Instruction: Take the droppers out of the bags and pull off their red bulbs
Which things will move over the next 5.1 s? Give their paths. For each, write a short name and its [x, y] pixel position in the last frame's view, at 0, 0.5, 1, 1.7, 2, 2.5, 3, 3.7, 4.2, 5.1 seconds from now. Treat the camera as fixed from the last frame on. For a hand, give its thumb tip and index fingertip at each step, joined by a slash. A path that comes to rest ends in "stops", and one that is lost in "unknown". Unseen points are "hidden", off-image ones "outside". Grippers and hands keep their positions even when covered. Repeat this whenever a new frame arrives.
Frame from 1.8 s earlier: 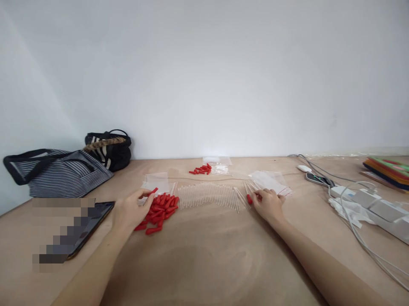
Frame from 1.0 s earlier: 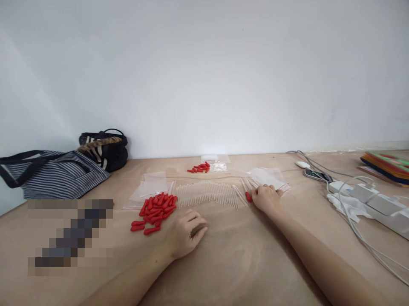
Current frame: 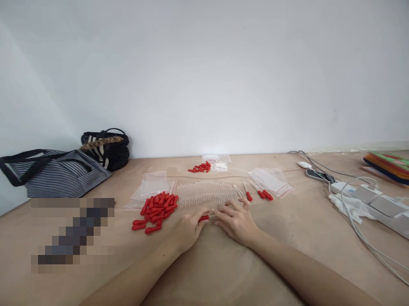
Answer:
red rubber bulb: [204, 218] [209, 223] [206, 220] [196, 204] [165, 192] [136, 198] hidden hidden hidden hidden
red rubber bulb: [249, 196] [249, 196] [249, 196] hidden hidden hidden hidden [205, 218] [212, 221] [211, 225]
clear glass dropper tube: [215, 216] [217, 223] [215, 219] [237, 189] hidden hidden hidden hidden hidden hidden
clear glass dropper tube: [245, 186] [245, 186] [245, 186] [245, 186] [245, 186] [245, 186] [245, 187] [215, 216] [220, 221] [220, 224]
left hand: [205, 220]/[212, 212] [207, 223]/[209, 228] [203, 219]/[205, 225] [193, 206]/[198, 202] [167, 194]/[165, 194] [145, 194]/[145, 195] [190, 206]/[191, 208] [207, 220]/[212, 217] [209, 224]/[214, 222] [204, 223]/[211, 225]
right hand: [218, 218]/[214, 213] [219, 221]/[218, 226] [223, 219]/[221, 223] [242, 191]/[240, 194] [242, 191]/[241, 195] [249, 188]/[249, 192] [244, 190]/[249, 197] [212, 211]/[213, 215] [223, 220]/[217, 218] [227, 223]/[225, 228]

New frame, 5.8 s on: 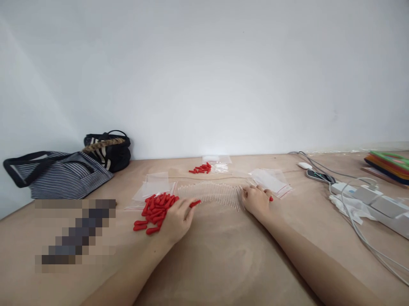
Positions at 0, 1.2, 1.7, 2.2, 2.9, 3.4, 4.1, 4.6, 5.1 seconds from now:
red rubber bulb: hidden hidden hidden [209, 220] [213, 223] [202, 217] [176, 216] stops
clear glass dropper tube: hidden [255, 186] [229, 191] [219, 218] [220, 223] [229, 216] [246, 193] hidden hidden
clear glass dropper tube: hidden hidden [254, 185] [254, 185] [254, 185] [254, 185] [254, 185] [254, 185] [247, 182]
left hand: [192, 207]/[197, 200] [199, 219]/[202, 220] [204, 218]/[208, 218] [208, 221]/[212, 222] [211, 222]/[212, 226] [203, 218]/[205, 224] [176, 216]/[177, 216] [194, 224]/[197, 225] [209, 220]/[212, 223]
right hand: [246, 192]/[245, 196] [260, 192]/[261, 193] [233, 200]/[228, 193] [221, 220]/[219, 217] [220, 222]/[221, 227] [234, 216]/[233, 221] [250, 191]/[248, 196] [263, 190]/[265, 194] [250, 191]/[250, 198]

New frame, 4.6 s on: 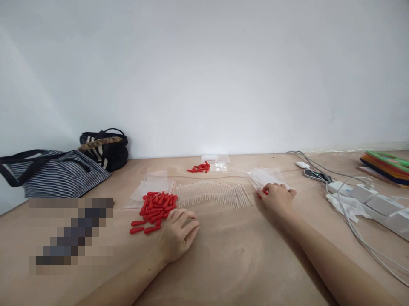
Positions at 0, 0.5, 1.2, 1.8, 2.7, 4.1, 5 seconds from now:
red rubber bulb: [259, 195] [256, 190] [206, 215] [193, 213] [173, 213] [182, 216] [182, 216]
red rubber bulb: [267, 191] [267, 191] [267, 191] [267, 191] hidden [220, 208] [210, 221]
clear glass dropper tube: [252, 184] [245, 181] [218, 213] [226, 212] [246, 192] hidden hidden
clear glass dropper tube: [259, 185] [259, 185] [259, 185] [259, 185] hidden [219, 188] [219, 221]
left hand: [193, 224]/[195, 225] [208, 220]/[210, 222] [209, 217]/[213, 216] [198, 214]/[196, 222] [177, 212]/[178, 208] [221, 222]/[220, 211] [207, 222]/[212, 220]
right hand: [261, 190]/[263, 193] [248, 190]/[249, 197] [220, 215]/[220, 210] [227, 214]/[227, 219] [249, 192]/[246, 195] [219, 206]/[216, 212] [217, 221]/[216, 220]

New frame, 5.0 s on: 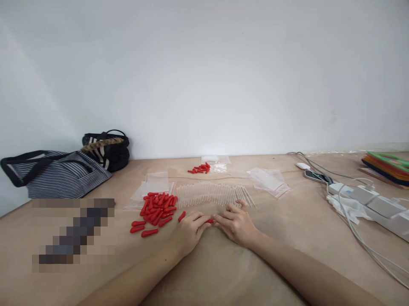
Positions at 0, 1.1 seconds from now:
red rubber bulb: [210, 221] [177, 213]
clear glass dropper tube: [219, 222] [249, 191]
left hand: [207, 223]/[212, 221] [175, 212]/[179, 206]
right hand: [217, 222]/[216, 220] [253, 192]/[248, 192]

